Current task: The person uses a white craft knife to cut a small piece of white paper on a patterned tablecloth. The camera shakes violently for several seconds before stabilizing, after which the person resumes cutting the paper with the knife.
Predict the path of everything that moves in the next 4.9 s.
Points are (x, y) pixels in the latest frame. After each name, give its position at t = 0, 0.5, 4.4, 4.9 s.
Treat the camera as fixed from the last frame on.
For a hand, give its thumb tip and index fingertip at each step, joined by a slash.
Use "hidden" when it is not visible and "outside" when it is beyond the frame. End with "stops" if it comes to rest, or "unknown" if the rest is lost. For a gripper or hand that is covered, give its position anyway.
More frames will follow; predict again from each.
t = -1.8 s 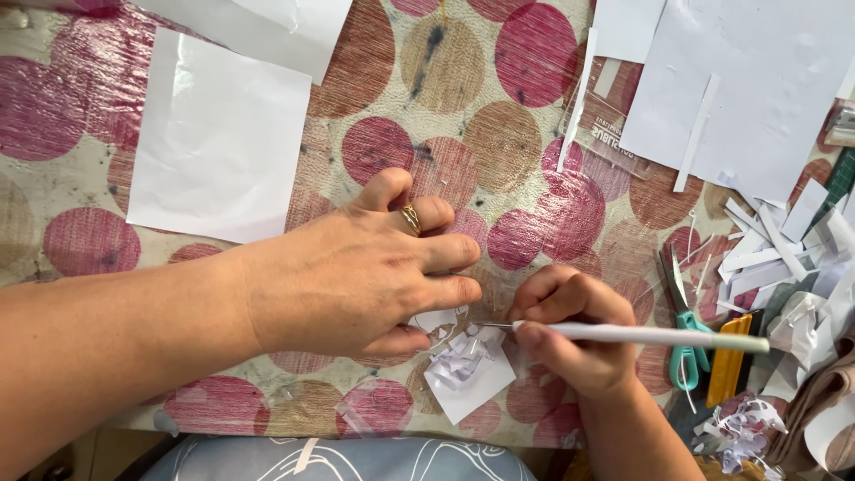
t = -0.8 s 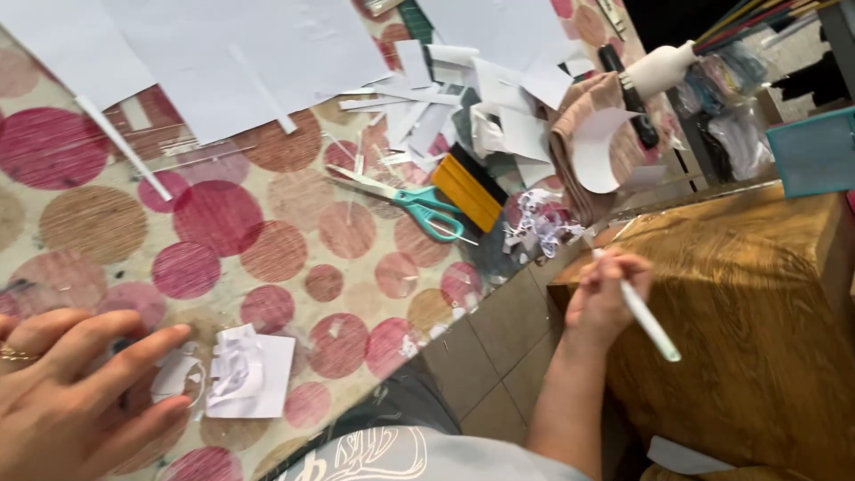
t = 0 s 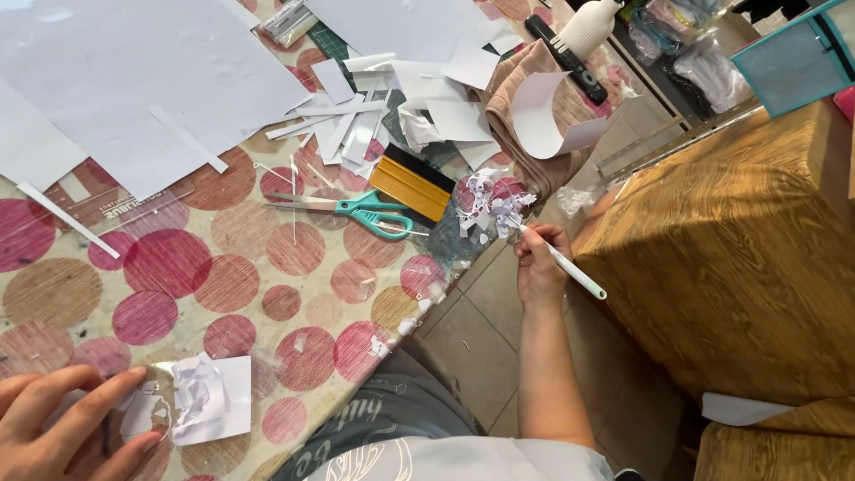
left hand: (157, 426)/(131, 373) (154, 429)/(129, 374) (105, 461)/(105, 383) (94, 477)/(95, 392)
right hand: (527, 232)/(537, 234) (542, 244)/(551, 249) unknown

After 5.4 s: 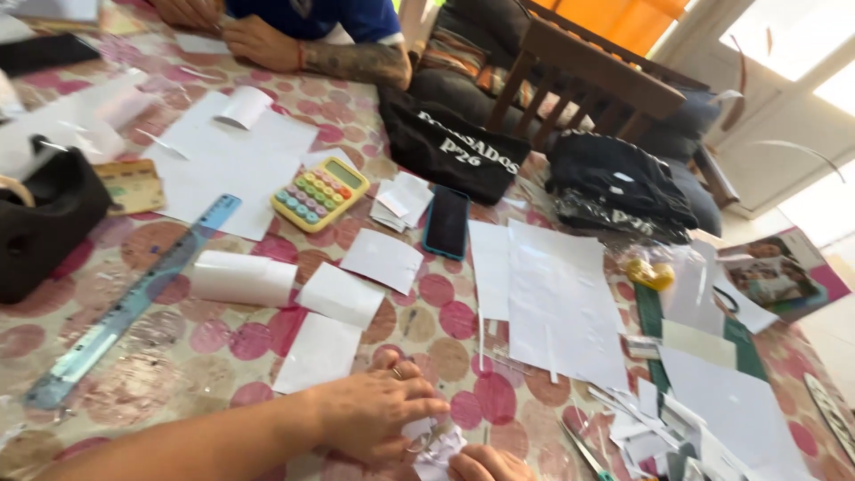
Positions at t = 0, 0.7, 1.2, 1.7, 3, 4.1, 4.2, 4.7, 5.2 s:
white craft knife: hidden (476, 478) (470, 477) (467, 480) outside outside outside outside outside
small white cut-out paper piece: (436, 449) (434, 459) (432, 459) (434, 460) (433, 457) (438, 467) (438, 468) (441, 471) (442, 473)
left hand: (407, 446)/(445, 408) (411, 457)/(437, 417) (410, 454)/(437, 415) (412, 453)/(437, 416) (406, 457)/(432, 409) outside/(443, 410) outside/(441, 411) stops
right hand: (450, 464)/(454, 458) (437, 470)/(444, 464) (441, 472)/(438, 462) (443, 475)/(442, 475) outside/(444, 480) (456, 460)/(450, 438) (460, 462)/(450, 444) (467, 468)/(455, 452) (462, 475)/(457, 458)

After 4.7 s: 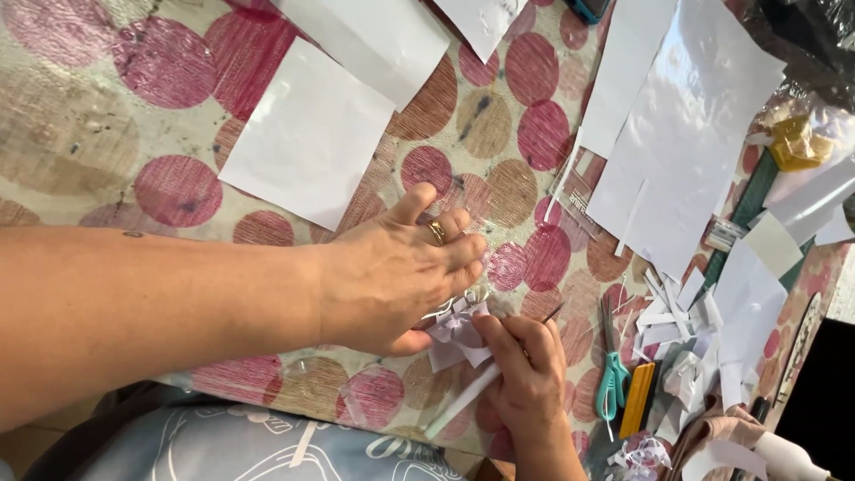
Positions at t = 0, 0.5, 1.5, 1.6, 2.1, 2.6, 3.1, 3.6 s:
white craft knife: (488, 375) (488, 378) (484, 398) (483, 396) (489, 396) (491, 397) stops
left hand: (431, 351)/(482, 269) (427, 352)/(483, 269) (434, 358)/(480, 267) (433, 357)/(479, 266) (434, 357)/(481, 269) (433, 361)/(476, 268) (458, 355)/(479, 267) (438, 322)/(475, 272)
right hand: (491, 340)/(482, 317) (482, 345)/(481, 323) (464, 338)/(458, 324) (456, 363)/(456, 325) (467, 352)/(461, 336) (468, 359)/(464, 340) (463, 366)/(466, 342) (468, 374)/(465, 346)

